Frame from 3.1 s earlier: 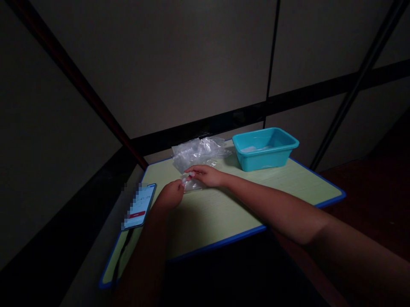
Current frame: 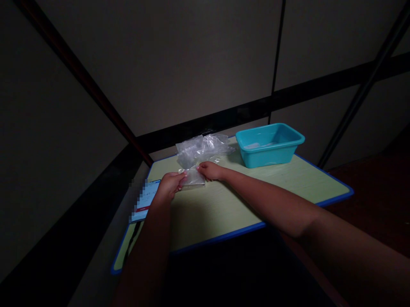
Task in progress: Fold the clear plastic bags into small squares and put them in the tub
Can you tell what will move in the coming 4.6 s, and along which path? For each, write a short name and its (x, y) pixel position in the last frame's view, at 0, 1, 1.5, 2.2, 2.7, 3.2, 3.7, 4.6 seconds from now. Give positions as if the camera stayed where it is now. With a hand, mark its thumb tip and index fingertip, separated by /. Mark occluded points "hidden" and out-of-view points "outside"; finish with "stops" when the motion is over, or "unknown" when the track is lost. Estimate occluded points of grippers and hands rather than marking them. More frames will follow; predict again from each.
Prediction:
small clear plastic bag: (192, 177) (192, 177) (190, 180) (189, 183) (189, 182) (191, 181) (190, 181) (186, 183)
left hand: (189, 171)/(184, 177) (184, 171)/(183, 173) (178, 176)/(179, 181) (174, 175)/(173, 176) (179, 178)/(174, 177) (200, 178)/(193, 172) (200, 179)/(194, 174) (149, 167)/(170, 165)
right hand: (197, 168)/(201, 175) (197, 168)/(201, 175) (200, 174)/(194, 173) (198, 176)/(193, 178) stops

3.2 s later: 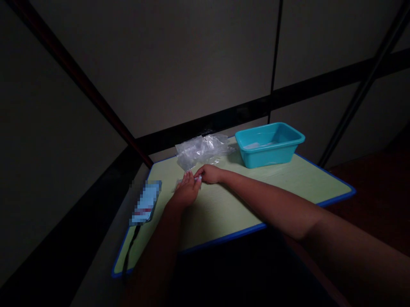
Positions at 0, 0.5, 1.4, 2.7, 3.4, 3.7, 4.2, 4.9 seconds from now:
left hand: (200, 179)/(193, 173) (200, 180)/(194, 174) (148, 169)/(169, 166) (194, 181)/(186, 174) (201, 187)/(186, 174) stops
right hand: (200, 180)/(194, 181) (199, 180)/(193, 180) (198, 179)/(194, 180) (198, 175)/(192, 175) (198, 173)/(193, 173) (195, 178)/(191, 176) (196, 191)/(195, 179) (199, 196)/(196, 178)

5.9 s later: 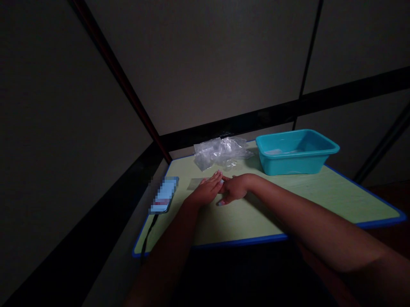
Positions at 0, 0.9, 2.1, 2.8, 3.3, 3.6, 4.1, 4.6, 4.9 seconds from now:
small clear plastic bag: (199, 183) (211, 184) (205, 184) (202, 184) (204, 185) (207, 185) (209, 184) stops
left hand: (221, 182)/(222, 174) (210, 179)/(204, 171) (189, 166)/(194, 165) (166, 167)/(180, 166) unknown
right hand: (220, 208)/(211, 191) (220, 208)/(212, 190) (215, 178)/(215, 175) (213, 178)/(216, 173) (215, 177)/(217, 174) (218, 173)/(220, 175) (219, 177)/(219, 177) (218, 176)/(215, 176) (216, 177)/(214, 174)

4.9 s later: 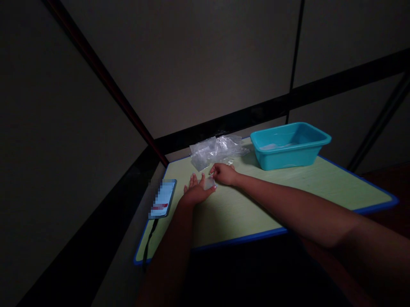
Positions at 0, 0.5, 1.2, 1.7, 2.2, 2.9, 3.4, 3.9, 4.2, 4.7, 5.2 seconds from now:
small clear plastic bag: (209, 182) (209, 182) (207, 176) (204, 168) (205, 176) (205, 174) (206, 175) stops
right hand: (214, 176)/(212, 174) (212, 178)/(208, 176) (209, 168)/(212, 172) (211, 161)/(209, 156) (207, 172)/(210, 171) (211, 172)/(215, 172) (209, 171)/(212, 173) (212, 170)/(214, 168) (212, 170)/(211, 169) (213, 170)/(213, 165) (212, 168)/(212, 164)

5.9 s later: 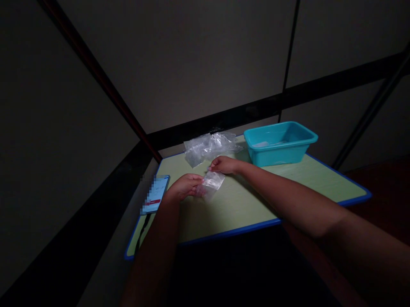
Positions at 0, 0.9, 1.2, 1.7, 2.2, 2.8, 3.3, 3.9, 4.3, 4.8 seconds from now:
small clear plastic bag: (211, 183) (215, 174) (215, 176) (214, 177) (214, 178) stops
left hand: (206, 181)/(206, 182) (216, 181)/(210, 168) (216, 182)/(211, 171) (214, 180)/(207, 168) (212, 178)/(203, 166) (226, 187)/(209, 175) (222, 186)/(203, 174) stops
right hand: (208, 171)/(214, 173) (214, 162)/(215, 158) (216, 170)/(212, 160) (215, 170)/(210, 160) (217, 165)/(217, 159) (216, 176)/(220, 169) (215, 177)/(219, 169) (209, 174)/(215, 166) (209, 174)/(215, 169) (210, 171)/(215, 170)

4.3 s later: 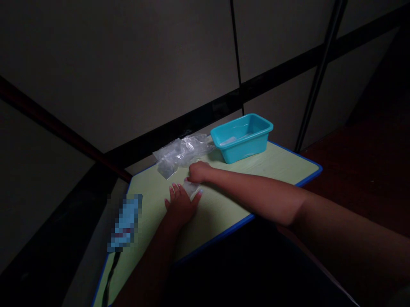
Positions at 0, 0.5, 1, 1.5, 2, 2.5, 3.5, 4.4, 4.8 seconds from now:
small clear plastic bag: (191, 188) (191, 187) (190, 186) (192, 183) hidden hidden (181, 191) stops
right hand: (185, 182)/(191, 175) (185, 178)/(191, 176) (187, 177)/(191, 175) (189, 174)/(193, 173) (182, 174)/(181, 169) (175, 184)/(170, 179) (180, 182)/(173, 177) (179, 182)/(176, 187) (181, 204)/(179, 175)

